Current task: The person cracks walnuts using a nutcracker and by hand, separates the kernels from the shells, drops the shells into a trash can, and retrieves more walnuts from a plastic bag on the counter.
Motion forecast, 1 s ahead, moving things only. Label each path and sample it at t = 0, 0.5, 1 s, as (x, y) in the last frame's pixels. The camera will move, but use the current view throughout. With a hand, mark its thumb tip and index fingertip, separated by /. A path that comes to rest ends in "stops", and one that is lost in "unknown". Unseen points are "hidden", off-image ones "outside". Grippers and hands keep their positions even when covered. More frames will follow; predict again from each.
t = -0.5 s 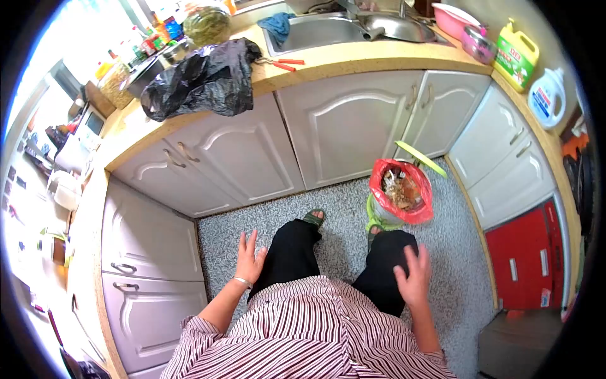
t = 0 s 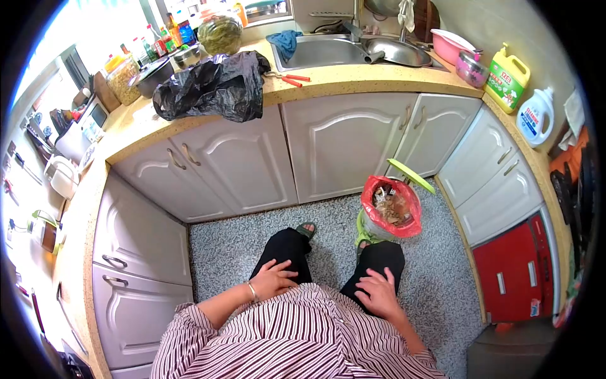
left hand: (286, 293)/(296, 282) (282, 286)/(287, 271) (268, 287)/(265, 266)

